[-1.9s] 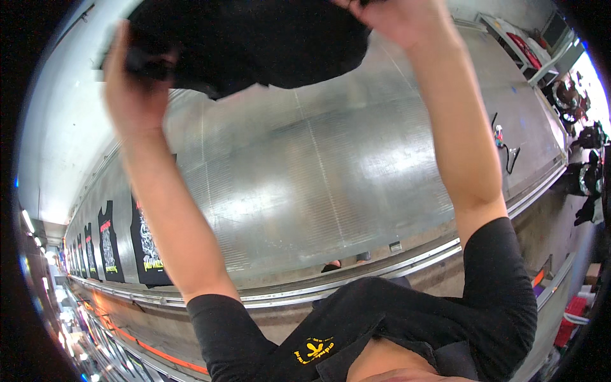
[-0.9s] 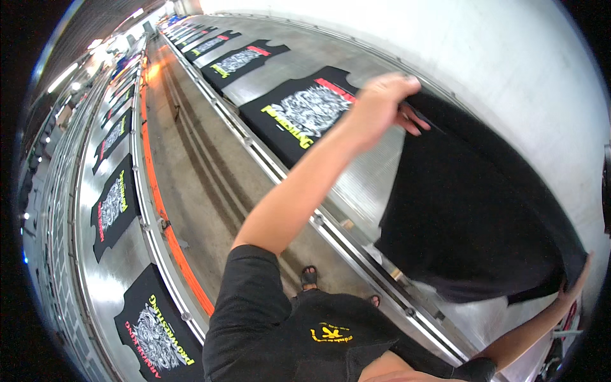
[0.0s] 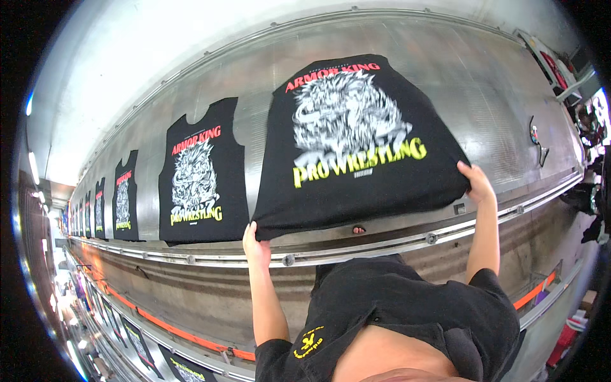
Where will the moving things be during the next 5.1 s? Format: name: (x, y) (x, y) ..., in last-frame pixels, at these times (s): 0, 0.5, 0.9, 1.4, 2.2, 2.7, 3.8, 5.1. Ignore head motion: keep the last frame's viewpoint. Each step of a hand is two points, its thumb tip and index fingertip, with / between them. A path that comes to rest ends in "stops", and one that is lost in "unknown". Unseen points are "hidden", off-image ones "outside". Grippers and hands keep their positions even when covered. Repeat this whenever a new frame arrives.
black printed sleeveless shirt panel: (348, 134) (337, 83) (349, 85) (354, 135) (326, 143) stops
black printed sleeveless shirt panel: (198, 180) (198, 180) (198, 180) (198, 180) (198, 180) (198, 180) (197, 184) (174, 169)
left hand: (249, 222)/(252, 216) (203, 87)/(209, 83) (201, 160)/(209, 153) (278, 210)/(280, 215) (232, 255)/(239, 258) (192, 271)/(181, 254) (172, 236)/(173, 241) (161, 197)/(162, 201)
right hand: (463, 160)/(456, 159) (467, 50)/(462, 50) (497, 101)/(489, 102) (446, 176)/(446, 180) (279, 248)/(283, 232) (182, 239)/(180, 252) (232, 230)/(239, 237) (184, 192)/(187, 192)

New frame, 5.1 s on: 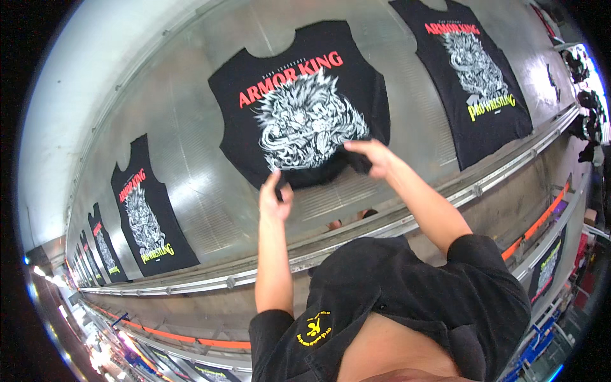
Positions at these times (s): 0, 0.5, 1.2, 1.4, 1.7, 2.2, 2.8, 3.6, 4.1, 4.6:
black printed sleeveless shirt panel: (304, 113) (243, 26) (282, 53) outside (291, 42) (302, 103) (308, 124) (299, 108) stops
left hand: (273, 170)/(276, 177) (70, 93)/(75, 112) (86, 66)/(90, 60) unknown
right hand: (349, 143)/(341, 145) outside outside unknown

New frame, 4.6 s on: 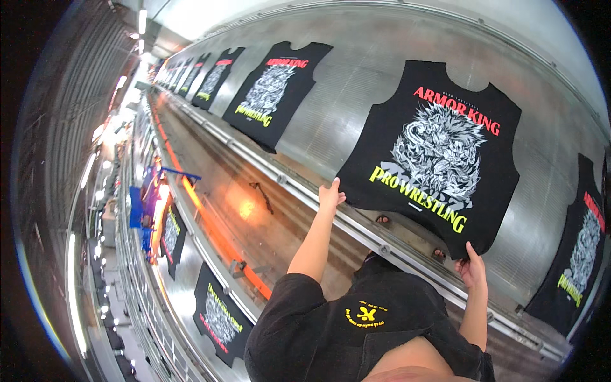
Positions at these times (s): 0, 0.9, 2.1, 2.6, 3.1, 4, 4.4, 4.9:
black printed sleeveless shirt panel: (437, 158) (438, 162) (465, 27) (457, 54) (488, 8) (443, 156) (427, 151) (427, 151)
left hand: (338, 184)/(331, 189) (366, 195)/(373, 196) unknown
right hand: (469, 247)/(463, 251) (446, 250)/(445, 243) unknown

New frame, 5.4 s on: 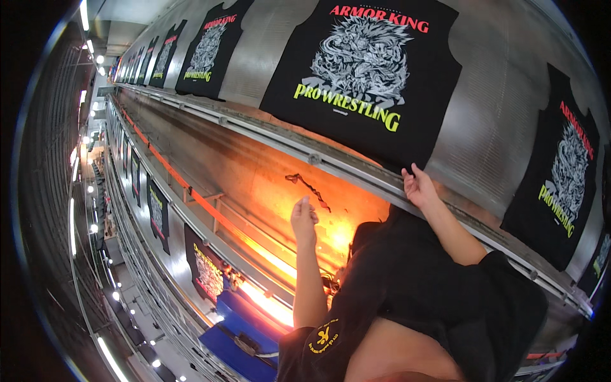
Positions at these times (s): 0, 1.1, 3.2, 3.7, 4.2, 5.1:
black printed sleeveless shirt panel: (361, 74) (360, 68) outside outside (342, 9) (392, 62)
left hand: (306, 198)/(310, 199) (284, 108)/(281, 116) unknown
right hand: (414, 163)/(407, 170) (400, 139)/(398, 135) unknown

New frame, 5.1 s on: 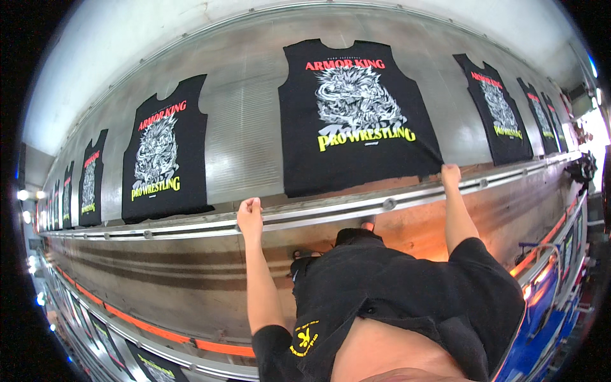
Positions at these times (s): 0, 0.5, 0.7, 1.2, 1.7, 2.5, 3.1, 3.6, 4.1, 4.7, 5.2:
black printed sleeveless shirt panel: (355, 113) (501, 108) stops
black printed sleeveless shirt panel: (160, 155) (160, 155) (160, 155) (361, 121) (358, 119) (361, 117) (341, 96) stops
black printed sleeveless shirt panel: (91, 181) (91, 181) (91, 181) (91, 181) (91, 181) (91, 181) (91, 181) (91, 181) (170, 155) (138, 157) (174, 159)
left hand: (263, 195)/(264, 197) (224, 251)/(230, 252) (232, 236)/(238, 238) (294, 188)/(285, 188) (274, 174)/(270, 177) (274, 198)/(274, 197) (189, 265)/(194, 263) (143, 239)/(147, 238) (127, 210)/(132, 214) (138, 191)/(140, 200) (139, 200)/(150, 206)
right hand: (449, 168)/(450, 172) (323, 181)/(324, 188) (325, 179)/(326, 185) (446, 169)/(446, 172) (453, 162)/(454, 165) (452, 162)/(455, 164) (220, 197)/(223, 202) (218, 189)/(216, 197) (192, 186)/(192, 200) (161, 184)/(166, 189) (172, 195)/(176, 198)

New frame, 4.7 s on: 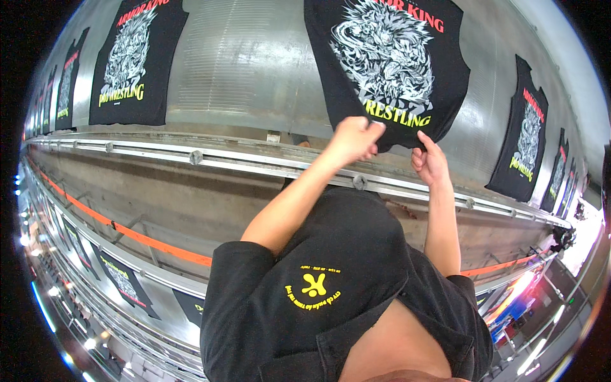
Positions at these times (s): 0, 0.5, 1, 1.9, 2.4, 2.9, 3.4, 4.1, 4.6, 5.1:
black printed sleeveless shirt panel: (387, 65) (381, 73) (392, 64) hidden outside outside (453, 32) (416, 80) (390, 68) (301, 72)
left hand: (378, 128)/(369, 140) (317, 121)/(320, 129) (332, 137)/(331, 143) unknown
right hand: (420, 136)/(420, 142) (409, 146)/(398, 145) (402, 148)/(391, 149) unknown

